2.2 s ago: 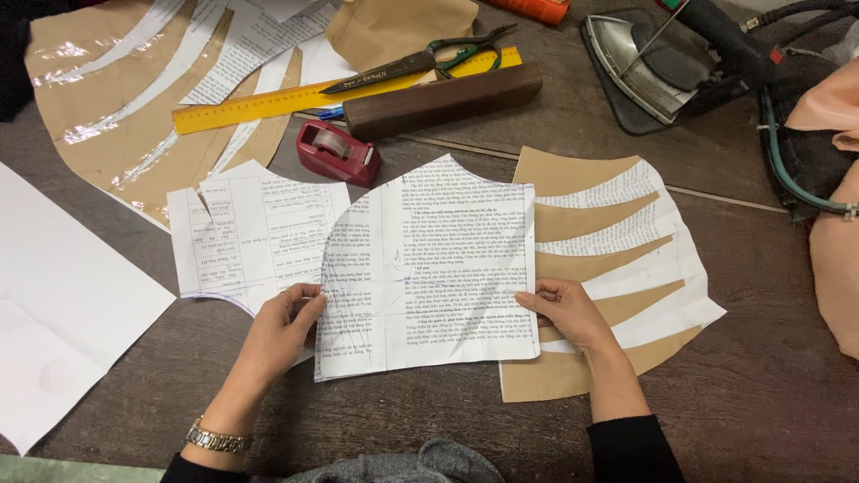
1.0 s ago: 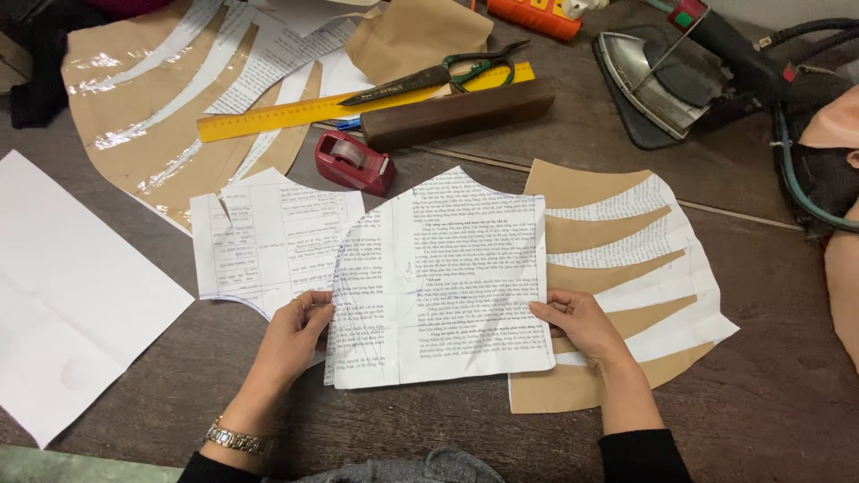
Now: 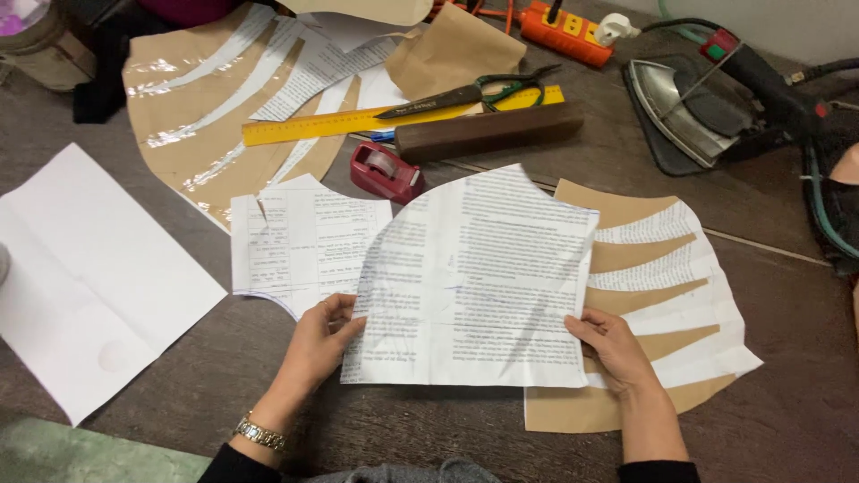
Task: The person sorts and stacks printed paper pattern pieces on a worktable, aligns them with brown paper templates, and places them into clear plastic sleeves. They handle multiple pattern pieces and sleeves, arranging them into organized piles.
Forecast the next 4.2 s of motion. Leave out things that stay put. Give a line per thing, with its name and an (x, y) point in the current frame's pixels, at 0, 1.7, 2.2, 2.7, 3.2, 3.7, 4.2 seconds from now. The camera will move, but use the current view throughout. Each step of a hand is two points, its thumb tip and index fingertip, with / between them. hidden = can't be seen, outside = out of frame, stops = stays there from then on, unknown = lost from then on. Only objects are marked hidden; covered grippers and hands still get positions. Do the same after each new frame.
printed sleeve pattern piece with crease: (472, 284) (680, 223) (685, 215) (601, 261) (557, 299) (541, 269) (542, 254)
printed sleeve pattern piece: hidden (174, 239) (315, 294) (470, 311) (444, 355) stops
brown slashed template with taped white strips: (228, 114) (228, 114) (228, 114) (228, 114) (228, 114) (228, 114) (217, 89)
left hand: (361, 320)/(360, 304) (64, 358)/(21, 297) (211, 340)/(206, 324) (413, 317)/(415, 304) (328, 281)/(323, 269) (133, 196)/(117, 191) (165, 121)/(140, 125)
right hand: (563, 319)/(558, 314) (663, 318)/(665, 317) (680, 324)/(679, 321) (664, 335)/(660, 328) (644, 308)/(660, 296) (485, 284)/(487, 287) (479, 279)/(483, 288)

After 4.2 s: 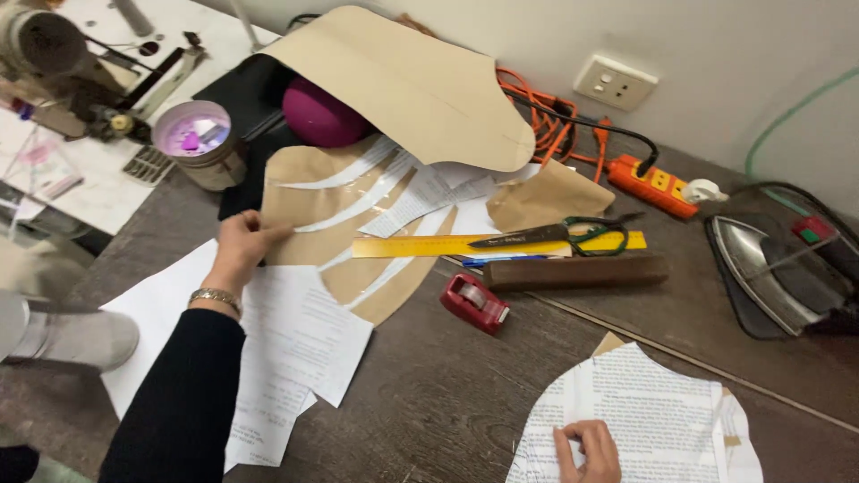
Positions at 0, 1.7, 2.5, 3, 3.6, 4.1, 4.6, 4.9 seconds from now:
printed sleeve pattern piece with crease: (631, 423) (641, 458) outside stops
brown slashed template with taped white strips: (349, 221) hidden (448, 479) outside (462, 457) outside outside outside
right hand: (558, 427)/(562, 439) (548, 412)/(546, 414) (507, 422)/(475, 421) (488, 460)/(472, 443) (518, 443)/(512, 415) (467, 435)/(485, 430) (531, 457)/(515, 411) (635, 463)/(662, 467)

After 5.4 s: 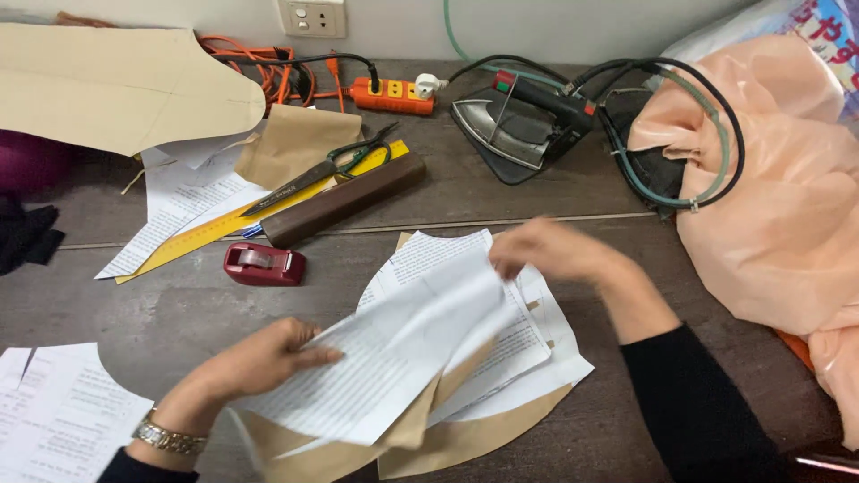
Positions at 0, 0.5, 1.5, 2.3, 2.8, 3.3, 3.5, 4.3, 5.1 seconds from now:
brown slashed template with taped white strips: (389, 356) (454, 326) (457, 436) (488, 415) (533, 388) (553, 373) (640, 356) outside outside
left hand: (344, 355)/(317, 369) (415, 343)/(416, 356) (398, 391)/(414, 386) (469, 352)/(460, 360) (508, 312)/(504, 334) (534, 283)/(527, 310) (602, 290)/(609, 291) outside outside
right hand: (494, 259)/(497, 272) (485, 332)/(472, 302) (502, 378)/(484, 362) (561, 370)/(532, 359) (555, 344)/(578, 356) (642, 362)/(624, 327) (681, 352)/(668, 341) outside outside

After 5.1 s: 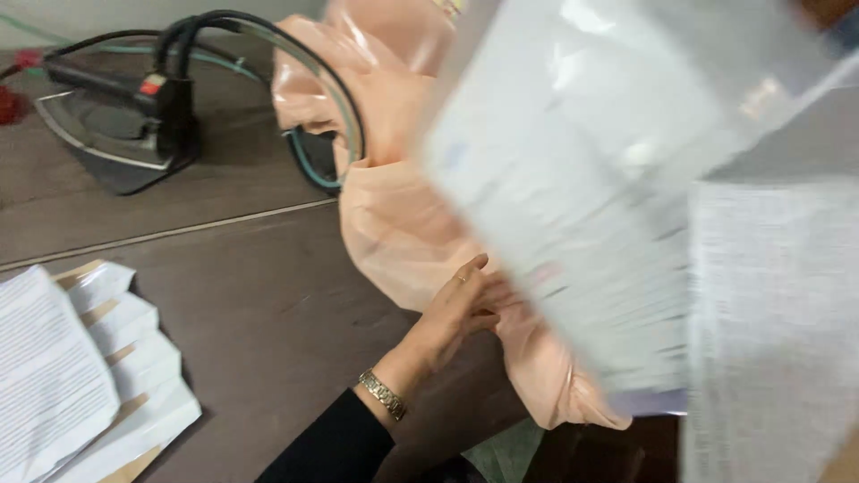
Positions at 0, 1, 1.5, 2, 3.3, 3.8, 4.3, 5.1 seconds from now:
brown slashed template with taped white strips: (778, 335) (349, 274) (213, 269) (243, 247) hidden (126, 292) outside (262, 408)
clear plastic snap sleeve with document: (604, 188) (157, 351) (133, 388) (138, 389) hidden (224, 316) stops
clear plastic sleeve with handwritten slips: (747, 113) (747, 113) (747, 113) (747, 113) (747, 113) (613, 35) (142, 403) (108, 387)
left hand: (480, 275)/(488, 265) (233, 349)/(201, 329) (260, 353)/(269, 354) (320, 373)/(321, 354) unknown
right hand: (728, 200)/(731, 167) (349, 277)/(351, 266) (229, 253)/(230, 263) (260, 241)/(252, 245) (666, 108)/(719, 54) (601, 89)/(612, 77) (259, 374)/(220, 382) (285, 371)/(296, 355)

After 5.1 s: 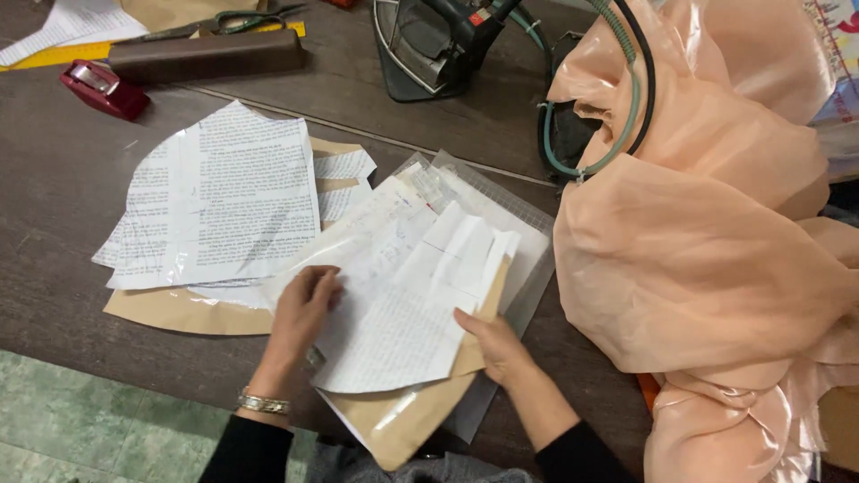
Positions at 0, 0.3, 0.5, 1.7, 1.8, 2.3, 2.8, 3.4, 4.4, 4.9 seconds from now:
brown slashed template with taped white strips: (416, 329) (417, 319) (426, 310) (416, 313) (416, 314) (397, 332) (401, 330) (405, 321) (416, 368) (410, 348)
clear plastic sleeve with handwritten slips: (369, 248) (359, 251) (352, 263) (371, 250) stops
left hand: (333, 274)/(339, 269) (316, 278)/(325, 273) (314, 280)/(326, 277) (362, 317)/(358, 302) (362, 317)/(358, 302) (388, 270)/(386, 270) (399, 268)/(402, 273) (406, 248)/(411, 245) (388, 268)/(419, 263) (417, 275)/(418, 277)
right hand: (452, 312)/(458, 302) (448, 314)/(456, 308) (453, 309)/(465, 300) (443, 316)/(457, 300) (443, 316)/(456, 300) (416, 334)/(424, 307) (432, 310)/(431, 291) (434, 317)/(435, 286) (468, 305)/(456, 299) (467, 282)/(468, 293)

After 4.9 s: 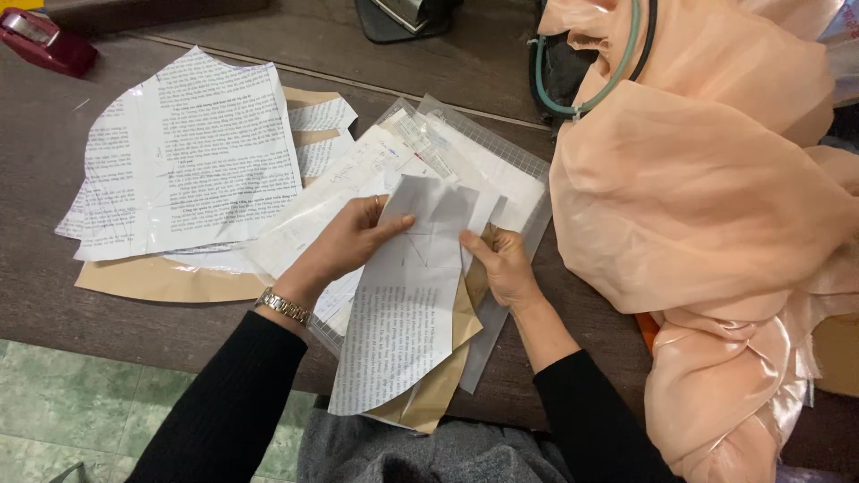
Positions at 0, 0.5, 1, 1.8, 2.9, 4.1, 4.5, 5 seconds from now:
brown slashed template with taped white strips: (409, 302) (414, 316) (404, 311) (576, 226) (389, 184) (440, 244) (428, 251) (429, 232)
clear plastic sleeve with handwritten slips: (362, 181) (362, 181) (362, 181) (374, 226) (308, 241) stops
left hand: (412, 224)/(413, 227) (400, 220)/(428, 227) (430, 228)/(438, 206) (408, 272)/(396, 257) (502, 344)/(491, 320) (329, 247)/(323, 239) (318, 209)/(320, 195) (354, 218)/(347, 213)
right hand: (464, 233)/(465, 244) (465, 239)/(461, 239) (450, 235)/(450, 236) (570, 238)/(565, 223) (416, 185)/(413, 185) (501, 256)/(493, 246) (492, 272)/(486, 262) (505, 277)/(489, 260)

